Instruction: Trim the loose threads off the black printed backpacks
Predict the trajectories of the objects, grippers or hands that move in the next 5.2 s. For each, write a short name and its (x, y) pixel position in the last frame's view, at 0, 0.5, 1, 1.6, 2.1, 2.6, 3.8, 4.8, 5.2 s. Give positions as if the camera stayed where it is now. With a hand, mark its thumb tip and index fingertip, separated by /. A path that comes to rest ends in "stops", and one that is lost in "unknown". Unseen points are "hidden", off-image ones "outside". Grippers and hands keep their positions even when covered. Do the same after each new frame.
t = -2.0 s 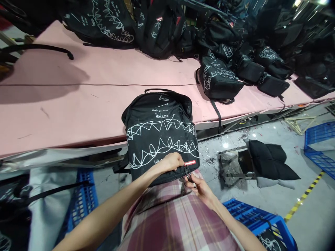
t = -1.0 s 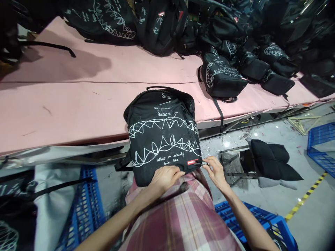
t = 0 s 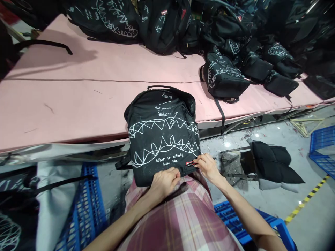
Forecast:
black backpack with white scribble print: (162, 137) (163, 136) (163, 136) (163, 136) (166, 134) (172, 129) (169, 121) (172, 117) (171, 124)
small black thread snips: (194, 163) (199, 163) (196, 163) (195, 164) (188, 128) (197, 135) (209, 138) (190, 107) (202, 104)
left hand: (179, 177)/(178, 180) (179, 177)/(178, 181) (180, 175)/(178, 180) (180, 175)/(178, 180) (180, 144)/(180, 150) (183, 116)/(182, 121) (182, 83)/(181, 81) (188, 94)/(186, 97) (192, 128)/(193, 122)
right hand: (195, 165)/(193, 164) (201, 166)/(198, 162) (199, 165)/(195, 162) (200, 163)/(197, 162) (192, 124)/(189, 118) (201, 131)/(197, 130) (206, 132)/(203, 132) (194, 101)/(193, 102) (202, 107)/(203, 102)

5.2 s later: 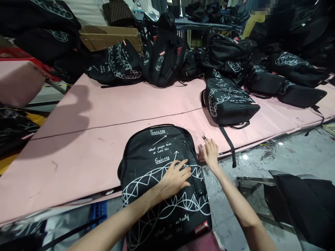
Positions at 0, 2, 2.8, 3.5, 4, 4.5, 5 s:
black backpack with white scribble print: (164, 185) (148, 208) (147, 206) (154, 204) (154, 201) (152, 205) (147, 213)
left hand: (191, 186)/(192, 177) (168, 232)/(174, 216) unknown

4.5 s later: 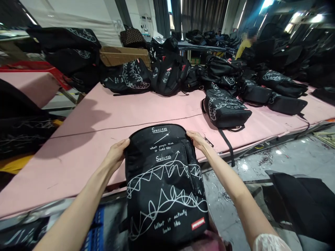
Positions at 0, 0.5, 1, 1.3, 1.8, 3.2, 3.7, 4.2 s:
black backpack with white scribble print: (165, 185) (161, 192) (158, 195) (166, 194) (164, 191) (165, 198) (169, 197) (169, 196)
small black thread snips: (208, 142) (208, 142) (208, 142) (208, 142) (207, 140) (166, 164) (170, 162) (169, 161)
left hand: (135, 139)/(135, 141) (123, 241)/(139, 230) (112, 176)/(122, 169) (172, 173)/(173, 170) (167, 181)/(171, 178) (135, 182)/(142, 174) (147, 188)/(151, 178) (149, 186)/(152, 177)
right hand: (185, 134)/(185, 134) (193, 216)/(195, 218) (189, 216)/(191, 218) (202, 172)/(202, 176) (206, 146)/(205, 144) (164, 166)/(165, 164) (168, 165)/(168, 164) (167, 165)/(168, 164)

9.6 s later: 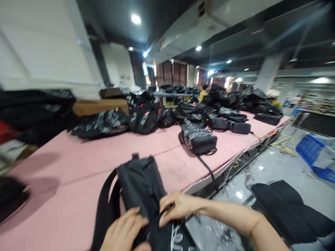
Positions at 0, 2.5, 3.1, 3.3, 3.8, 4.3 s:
black backpack with white scribble print: (144, 206) (148, 214) (135, 246) (138, 243) (138, 243) (140, 234)
small black thread snips: (167, 208) (168, 213) (141, 217) (144, 212) (152, 212) hidden
left hand: (149, 244)/(146, 224) (121, 247)/(123, 246) (132, 205)/(139, 182) (135, 212)/(141, 178) (141, 206)/(145, 178) outside
right hand: (157, 234)/(164, 219) (161, 221)/(151, 203) (138, 221)/(133, 218) (142, 220)/(137, 216) (144, 230)/(143, 223) (161, 243)/(158, 250)

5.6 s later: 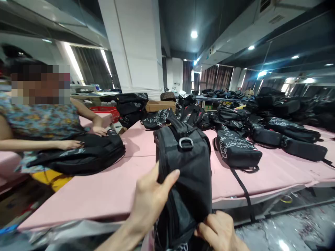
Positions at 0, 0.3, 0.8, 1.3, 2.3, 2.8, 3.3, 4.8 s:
black backpack with white scribble print: (184, 181) (184, 172) (179, 174) (182, 180) (172, 174) (168, 183) (164, 183) (170, 182)
small black thread snips: hidden hidden (202, 166) (210, 158) (208, 147) (205, 143) hidden (205, 155)
left hand: (177, 169)/(176, 155) (179, 179)/(178, 164) (178, 184)/(178, 171) (176, 192)/(178, 182) (193, 180)/(193, 164) (181, 186)/(177, 154) (181, 198)/(169, 182) (155, 163)/(164, 174)
right hand: (198, 231)/(198, 232) (210, 179)/(208, 168) (193, 171)/(196, 169) (215, 156)/(205, 152) (206, 147)/(205, 148) (187, 146)/(194, 154) (165, 136)/(174, 141) (193, 159)/(194, 161)

